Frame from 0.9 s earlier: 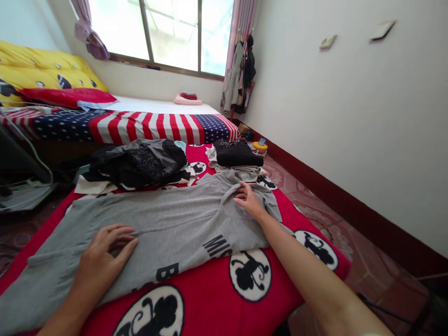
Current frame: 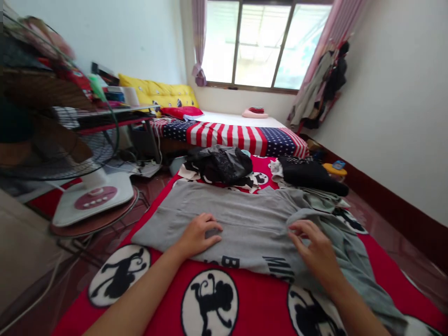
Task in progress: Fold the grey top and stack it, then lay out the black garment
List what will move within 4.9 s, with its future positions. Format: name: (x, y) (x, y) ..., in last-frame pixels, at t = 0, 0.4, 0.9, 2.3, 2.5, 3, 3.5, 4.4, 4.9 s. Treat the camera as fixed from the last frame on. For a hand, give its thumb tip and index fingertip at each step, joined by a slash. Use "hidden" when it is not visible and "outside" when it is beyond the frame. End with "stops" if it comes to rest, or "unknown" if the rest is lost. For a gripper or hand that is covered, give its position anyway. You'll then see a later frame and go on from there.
grey long-sleeved top with black lettering: (245, 227) (245, 224) (244, 223) (233, 222) (227, 221) (229, 223) (230, 226) (232, 228) (235, 226)
left hand: (221, 238)/(222, 232) (218, 237)/(222, 229) (195, 243)/(200, 222) (263, 241)/(268, 229) (262, 241)/(267, 229) (262, 240)/(267, 228) (224, 199)/(234, 194) (211, 241)/(217, 229) unknown
right hand: (293, 232)/(291, 230) (260, 235)/(260, 236) (260, 237)/(258, 238) (322, 226)/(319, 221) (349, 233)/(356, 230) (374, 204)/(377, 203) (301, 164)/(299, 156) (314, 258)/(304, 249) (329, 254)/(319, 247)

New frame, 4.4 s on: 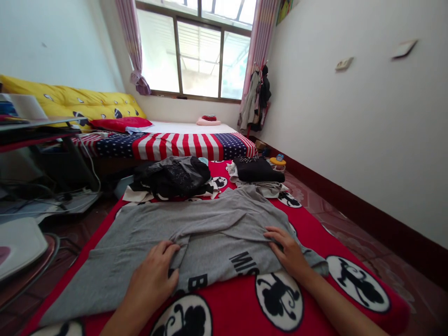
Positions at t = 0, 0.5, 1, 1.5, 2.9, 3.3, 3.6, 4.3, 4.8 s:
right hand: (271, 242)/(263, 237) (279, 234)/(271, 231) (263, 232)/(260, 231) (249, 230)/(248, 228) (249, 189)/(251, 189) (244, 201)/(244, 200) (236, 203)/(237, 203) unknown

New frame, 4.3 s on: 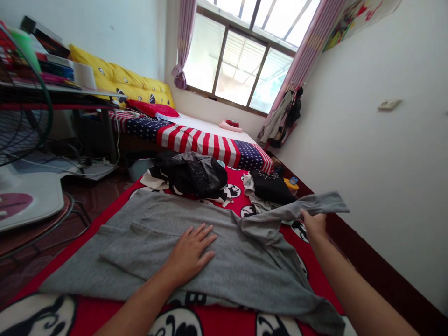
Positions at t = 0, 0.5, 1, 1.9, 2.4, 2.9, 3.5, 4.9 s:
grey long-sleeved top with black lettering: (198, 249) (198, 248) (203, 250) (206, 259) (202, 254) (200, 257) (204, 260) (200, 263)

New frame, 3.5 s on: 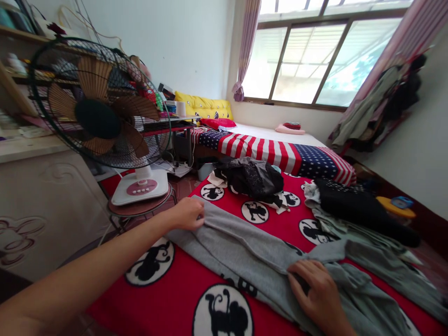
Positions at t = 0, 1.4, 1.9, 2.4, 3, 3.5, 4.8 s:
left hand: (205, 220)/(205, 222) (294, 275)/(303, 270) (287, 241)/(293, 240) (221, 197)/(226, 197) (276, 235)/(282, 236) (277, 233)/(275, 236) (267, 262)/(266, 246)

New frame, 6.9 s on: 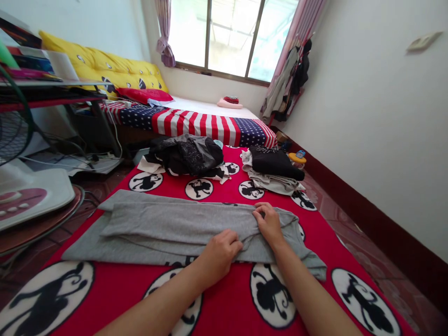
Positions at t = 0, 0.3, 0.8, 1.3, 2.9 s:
grey long-sleeved top with black lettering: (199, 231) (201, 231) (211, 228) (214, 231) (265, 229)
left hand: (234, 247)/(242, 250) (239, 255)/(241, 245) (136, 211)/(132, 207) (112, 206)/(105, 202) (146, 206)/(145, 201)
right hand: (254, 210)/(254, 214) (252, 215)/(249, 206) (242, 230)/(237, 218) (137, 263)/(140, 221) (294, 231)/(294, 222)

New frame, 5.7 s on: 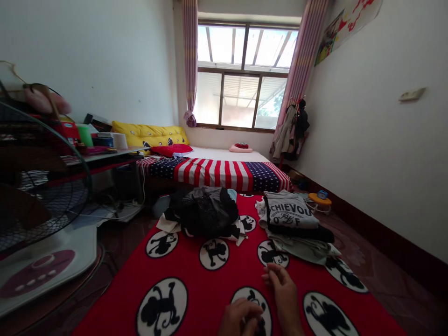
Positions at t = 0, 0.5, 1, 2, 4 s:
black garment: (204, 211) (205, 208) (205, 209) (214, 290) (272, 306)
left hand: (253, 315)/(261, 308) (225, 223)/(216, 203) (218, 212)/(218, 207) outside (234, 304)/(238, 290)
right hand: (270, 269)/(269, 266) (268, 268)/(266, 267) (268, 268)/(266, 267) (278, 264)/(273, 262) (321, 279)/(331, 273)

